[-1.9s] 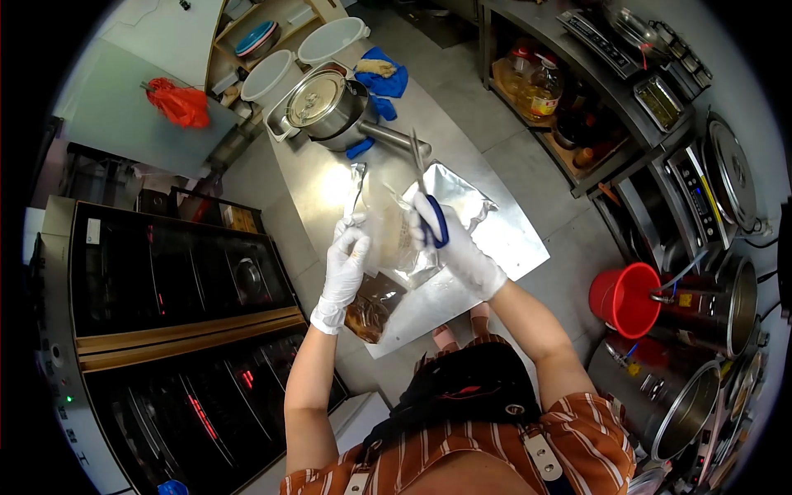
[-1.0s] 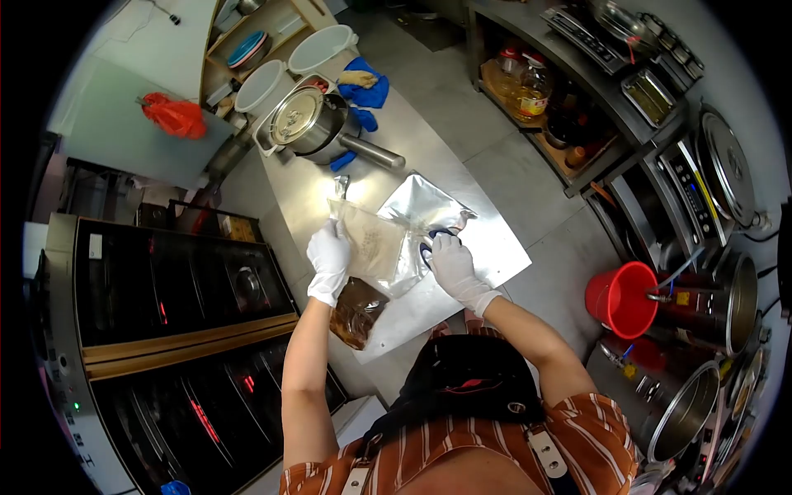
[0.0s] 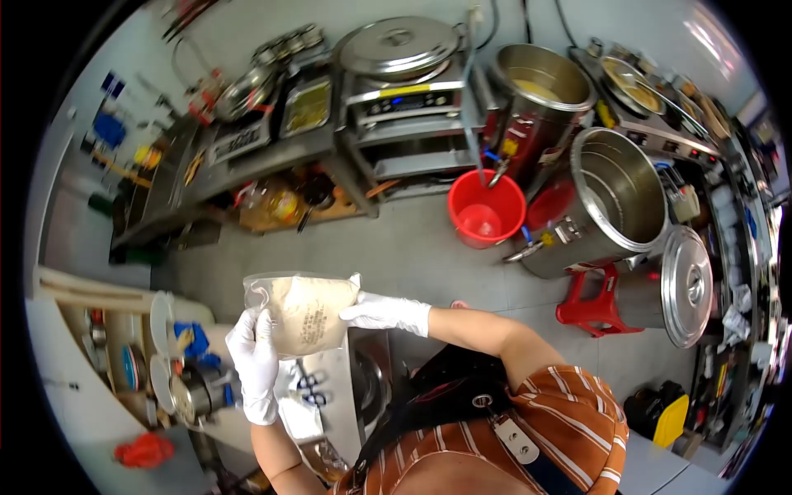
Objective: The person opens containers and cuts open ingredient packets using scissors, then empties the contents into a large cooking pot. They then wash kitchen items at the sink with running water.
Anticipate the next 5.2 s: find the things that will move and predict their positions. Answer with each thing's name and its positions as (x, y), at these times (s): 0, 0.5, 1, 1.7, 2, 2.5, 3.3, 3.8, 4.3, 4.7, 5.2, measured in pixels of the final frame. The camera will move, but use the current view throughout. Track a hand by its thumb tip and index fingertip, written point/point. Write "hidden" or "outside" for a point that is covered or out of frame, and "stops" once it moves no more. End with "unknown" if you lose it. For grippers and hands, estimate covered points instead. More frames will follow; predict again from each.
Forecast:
clear plastic powder bag: (304, 313) (492, 106) (546, 63) (540, 73) (538, 80) (545, 87) (549, 100) (557, 100) (558, 97) (557, 96) (559, 110)
left hand: (266, 314)/(270, 315) (464, 76)/(468, 82) (493, 38)/(490, 33) (401, 158)/(402, 163) (406, 166)/(407, 173) (411, 171)/(413, 177) (405, 199)/(406, 204) (416, 194)/(416, 200) (424, 192)/(423, 197) (426, 190)/(425, 196) (427, 187)/(429, 193)
right hand: (339, 315)/(320, 296) (514, 133)/(502, 113) (559, 78)/(562, 73) (552, 76)/(557, 74) (548, 79)/(558, 79) (552, 78)/(558, 78) (549, 91)/(551, 96) (561, 99)/(570, 96) (559, 94)/(570, 95) (563, 88)/(567, 91) (571, 107)/(570, 99)

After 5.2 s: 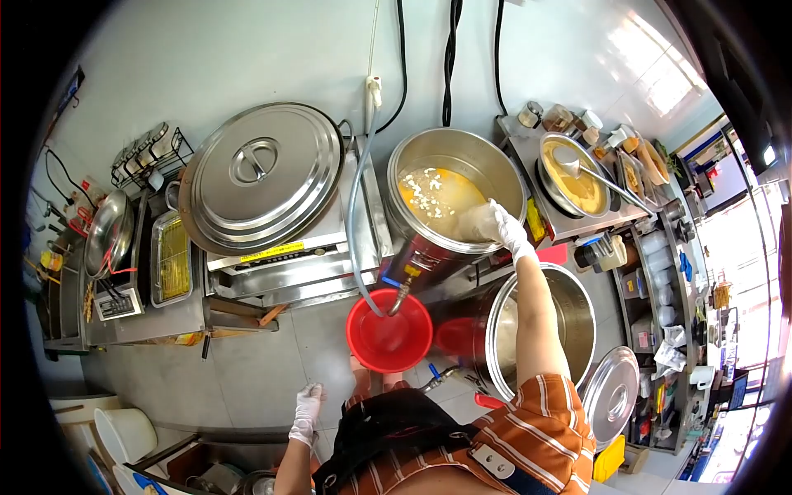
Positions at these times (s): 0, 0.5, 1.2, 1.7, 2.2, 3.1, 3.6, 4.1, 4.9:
clear plastic powder bag: (476, 222) (476, 211) (483, 209) (479, 216) (480, 213) (486, 230) (485, 205) (299, 343) outside
left hand: (318, 385)/(322, 386) (316, 386)/(319, 387) (309, 384)/(313, 385) (300, 376)/(304, 377) (296, 373)/(299, 375) (345, 361)/(346, 357) (316, 472)/(322, 472) outside outside
right hand: (492, 217)/(492, 204) (503, 200)/(505, 184) (494, 185)/(500, 192) (492, 196)/(499, 201) (501, 204)/(506, 207) (507, 212)/(510, 214) (514, 219)/(510, 221) (346, 364)/(337, 358) outside

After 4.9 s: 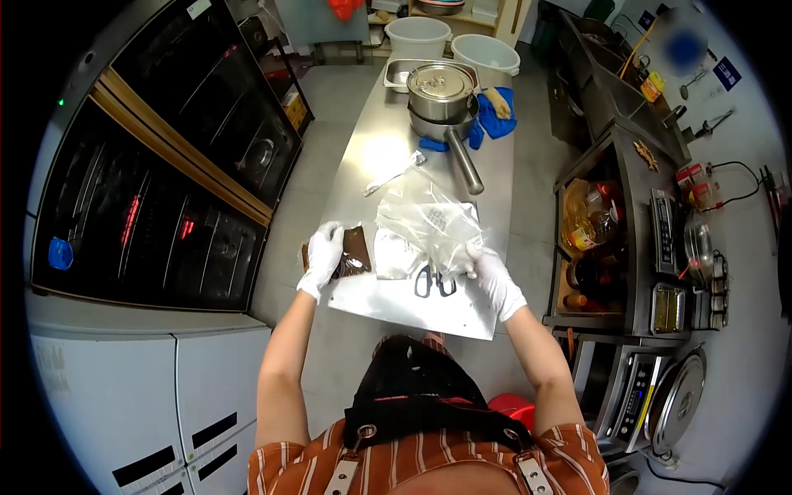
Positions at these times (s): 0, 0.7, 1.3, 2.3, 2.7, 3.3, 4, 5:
clear plastic powder bag: (433, 220) (444, 221) (412, 173) (405, 172) stops
left hand: (341, 228)/(338, 226) (365, 171)/(359, 172) (372, 158)/(372, 161) (336, 229)/(336, 225) (355, 235)/(348, 233) (307, 254)/(301, 253) (320, 249)/(316, 251) (343, 233)/(340, 233)
right hand: (471, 245)/(464, 254) (473, 231)/(470, 238) (439, 187)/(437, 195) (356, 220)/(351, 204) (370, 230)/(369, 228) (355, 226)/(353, 226) stops

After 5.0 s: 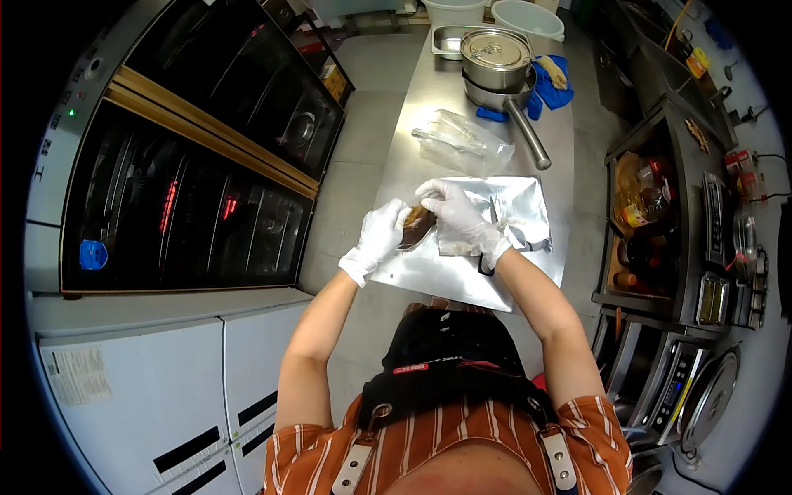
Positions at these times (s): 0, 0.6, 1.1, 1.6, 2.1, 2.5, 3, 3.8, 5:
blue-handled scissors: (494, 229) (494, 229) (495, 243) (495, 251) (538, 213) (555, 231) (513, 212) (495, 210) (548, 218)
brown sauce packet: (416, 225) (417, 227) (411, 216) (455, 221) (461, 226) (482, 234) (497, 269) (479, 251) (512, 225)
left hand: (407, 210)/(403, 210) (412, 217)/(405, 221) (410, 198)/(411, 189) (452, 191)/(450, 186) (458, 196)/(459, 191) (482, 211)/(474, 214) (499, 244)/(494, 242) (480, 239)/(475, 237) (495, 209)/(489, 208)
right hand: (423, 201)/(420, 201) (419, 201)/(417, 205) (494, 265)/(507, 259) (502, 271)/(509, 264) (542, 227)/(546, 227) (553, 239)/(559, 239) (517, 236)/(522, 228) (494, 234)/(499, 222) (546, 222)/(552, 222)

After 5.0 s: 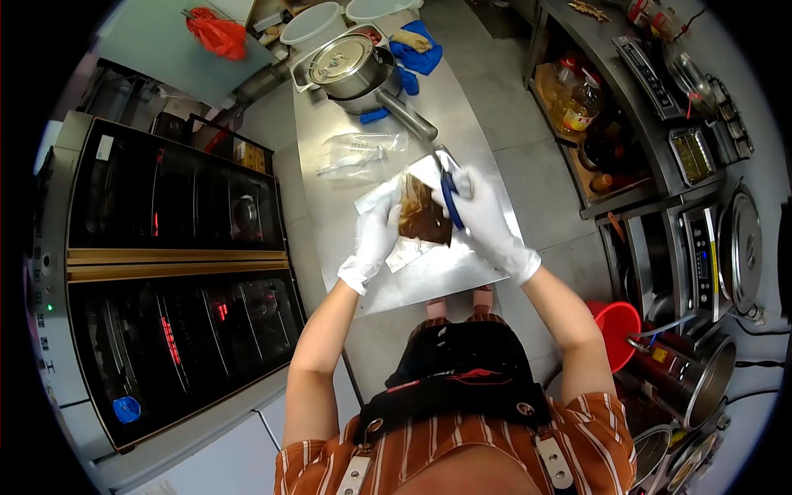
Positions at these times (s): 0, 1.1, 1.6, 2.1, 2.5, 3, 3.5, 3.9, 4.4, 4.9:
blue-handled scissors: (445, 186) (378, 276) (377, 265) (379, 259) (378, 248) (372, 237) (366, 226) (365, 218) (365, 206) (396, 167)
brown sauce packet: (423, 210) (403, 228) (402, 226) (399, 224) (397, 224) (392, 217) (388, 215) stops
left hand: (398, 206)/(394, 208) (362, 227)/(362, 233) (363, 224)/(363, 232) (363, 221)/(366, 229) (364, 225)/(369, 233) (362, 225)/(366, 236) (357, 227)/(360, 236) (353, 227)/(356, 230) (352, 224)/(359, 227) (365, 222)/(363, 217)
right hand: (438, 194)/(447, 188) (381, 281)/(373, 301) (381, 270)/(373, 288) (384, 261)/(375, 282) (382, 250)/(376, 272) (379, 234)/(373, 259) (375, 224)/(369, 250) (374, 217)/(370, 244) (371, 207)/(373, 232) (404, 179)/(413, 173)

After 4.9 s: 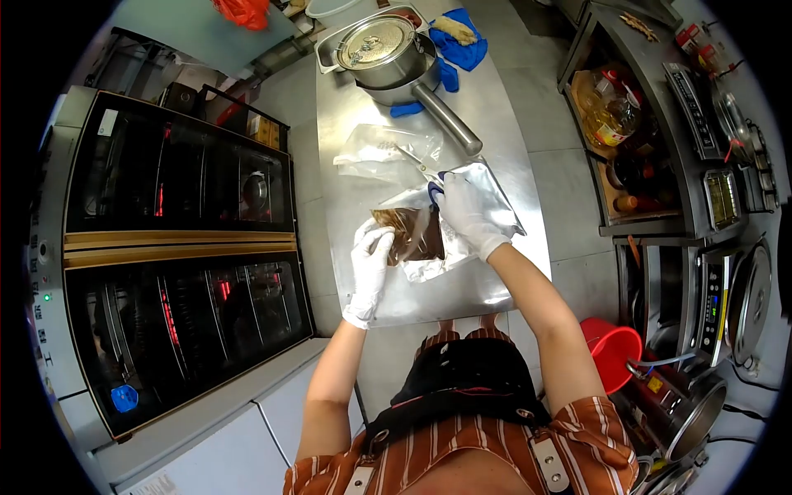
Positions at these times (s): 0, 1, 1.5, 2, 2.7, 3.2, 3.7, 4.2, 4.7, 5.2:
brown sauce packet: (410, 233) (554, 322) (698, 404) (709, 429) (687, 414) stops
left hand: (390, 239)/(389, 232) (549, 320)/(600, 313) (715, 407)/(724, 416) (723, 411)/(716, 412) (693, 405)/(692, 407) (698, 407)/(697, 406) stops
right hand: (437, 192)/(447, 186) (538, 328)/(554, 281) (686, 401)/(691, 379) (706, 437)/(708, 431) (684, 414)/(684, 412) (686, 418)/(685, 417) (692, 416)/(692, 413) (692, 414)/(691, 411) (695, 414)/(696, 408) (689, 408)/(691, 403)

